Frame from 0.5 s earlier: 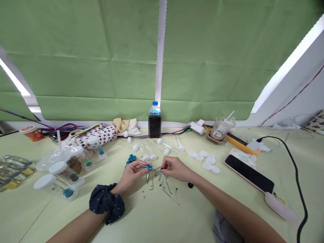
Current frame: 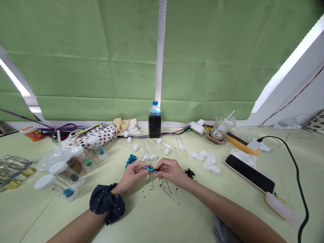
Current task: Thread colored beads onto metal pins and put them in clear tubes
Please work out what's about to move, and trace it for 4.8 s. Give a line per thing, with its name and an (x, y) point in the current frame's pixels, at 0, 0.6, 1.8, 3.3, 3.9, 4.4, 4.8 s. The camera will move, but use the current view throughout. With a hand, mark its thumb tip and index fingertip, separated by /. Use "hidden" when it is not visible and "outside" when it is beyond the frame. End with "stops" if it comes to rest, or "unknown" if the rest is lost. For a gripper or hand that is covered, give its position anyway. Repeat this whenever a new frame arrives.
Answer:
right hand: (155, 176)/(158, 172) (154, 177)/(155, 172) (156, 174)/(155, 168) (157, 168)/(156, 170) stops

